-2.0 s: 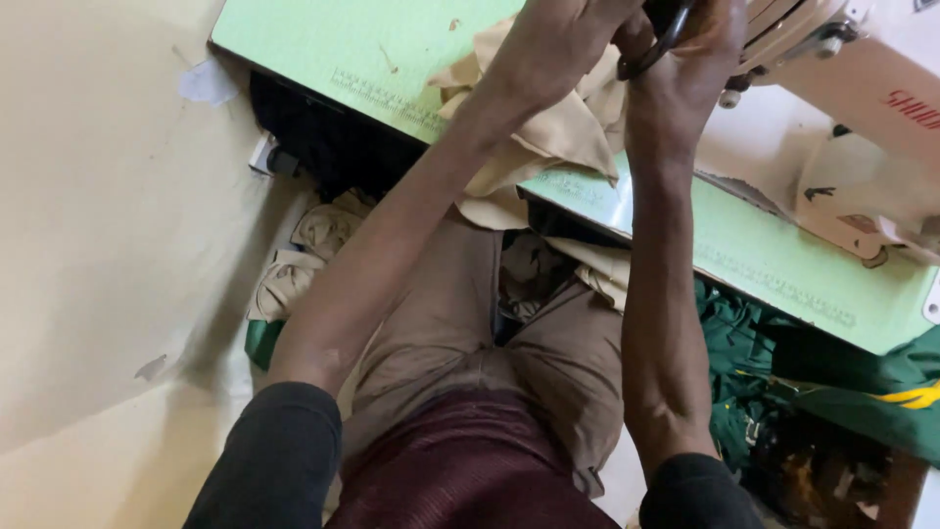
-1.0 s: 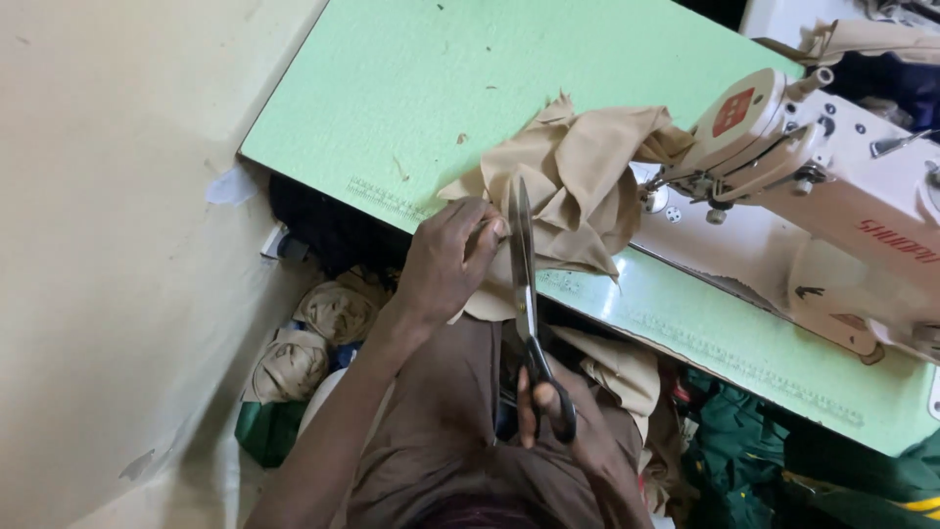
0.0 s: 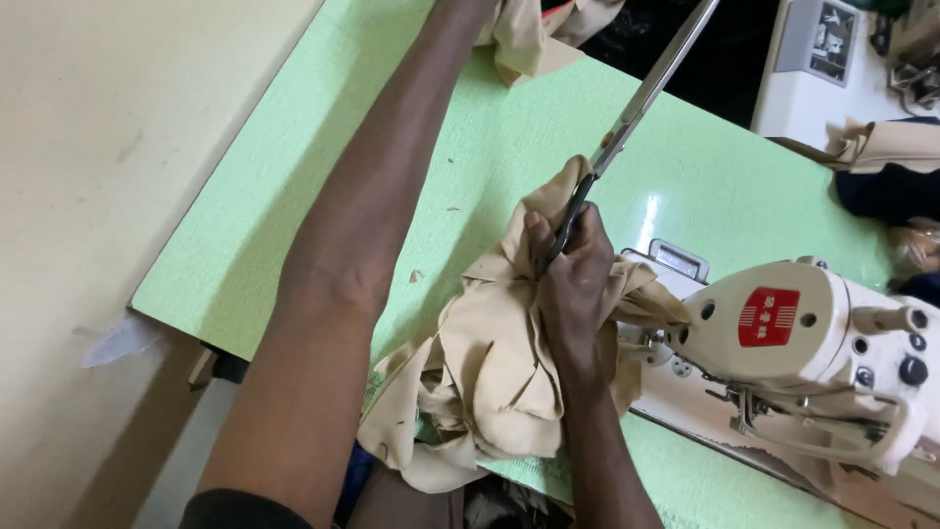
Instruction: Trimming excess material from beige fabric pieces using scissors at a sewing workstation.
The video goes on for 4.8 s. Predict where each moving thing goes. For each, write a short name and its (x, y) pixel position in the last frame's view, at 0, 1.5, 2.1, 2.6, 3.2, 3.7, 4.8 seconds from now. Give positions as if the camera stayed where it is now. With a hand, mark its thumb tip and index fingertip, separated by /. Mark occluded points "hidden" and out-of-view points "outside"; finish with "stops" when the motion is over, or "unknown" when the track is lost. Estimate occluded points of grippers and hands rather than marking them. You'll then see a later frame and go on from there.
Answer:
crumpled beige fabric pieces: (502, 341) (501, 308) (502, 309) (498, 313) stops
beige fabric bundle with red stitching: (540, 29) (524, 99) (528, 97) (522, 89) (520, 94) (521, 94) (513, 75)
left hand: (508, 19)/(498, 7) (470, 117)/(448, 151) (468, 114)/(440, 146) (445, 94)/(442, 99) (447, 94)/(453, 97) (449, 95)/(454, 102) (410, 84)/(416, 88)
right hand: (526, 202)/(543, 216) (543, 186)/(555, 208) stops

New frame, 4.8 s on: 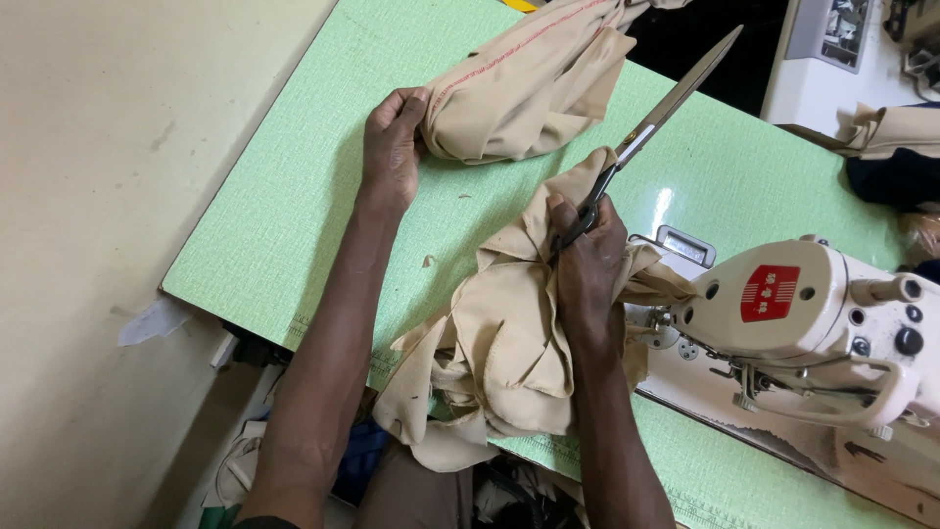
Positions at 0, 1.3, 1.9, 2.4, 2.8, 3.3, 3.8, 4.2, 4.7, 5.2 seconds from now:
beige fabric bundle with red stitching: (526, 85) (526, 83) (545, 96) stops
left hand: (426, 94)/(430, 98) (422, 79)/(442, 84) (486, 133)/(489, 99) (470, 131)/(486, 99) (470, 132)/(487, 99) (470, 131)/(487, 100) (467, 132)/(499, 122) (467, 134)/(496, 128) (469, 132)/(498, 127) (470, 134)/(494, 112)

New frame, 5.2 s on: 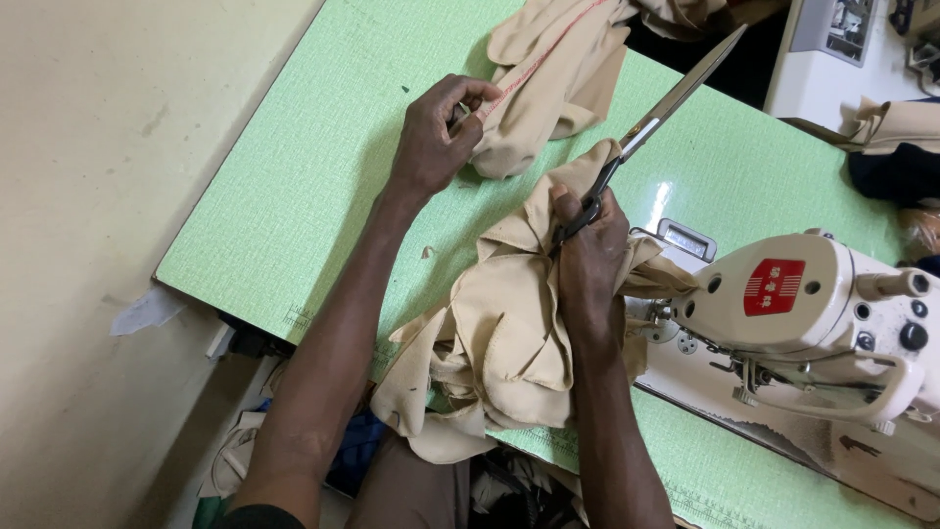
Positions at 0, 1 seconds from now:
left hand: (471, 123)/(496, 100) (468, 109)/(475, 69)

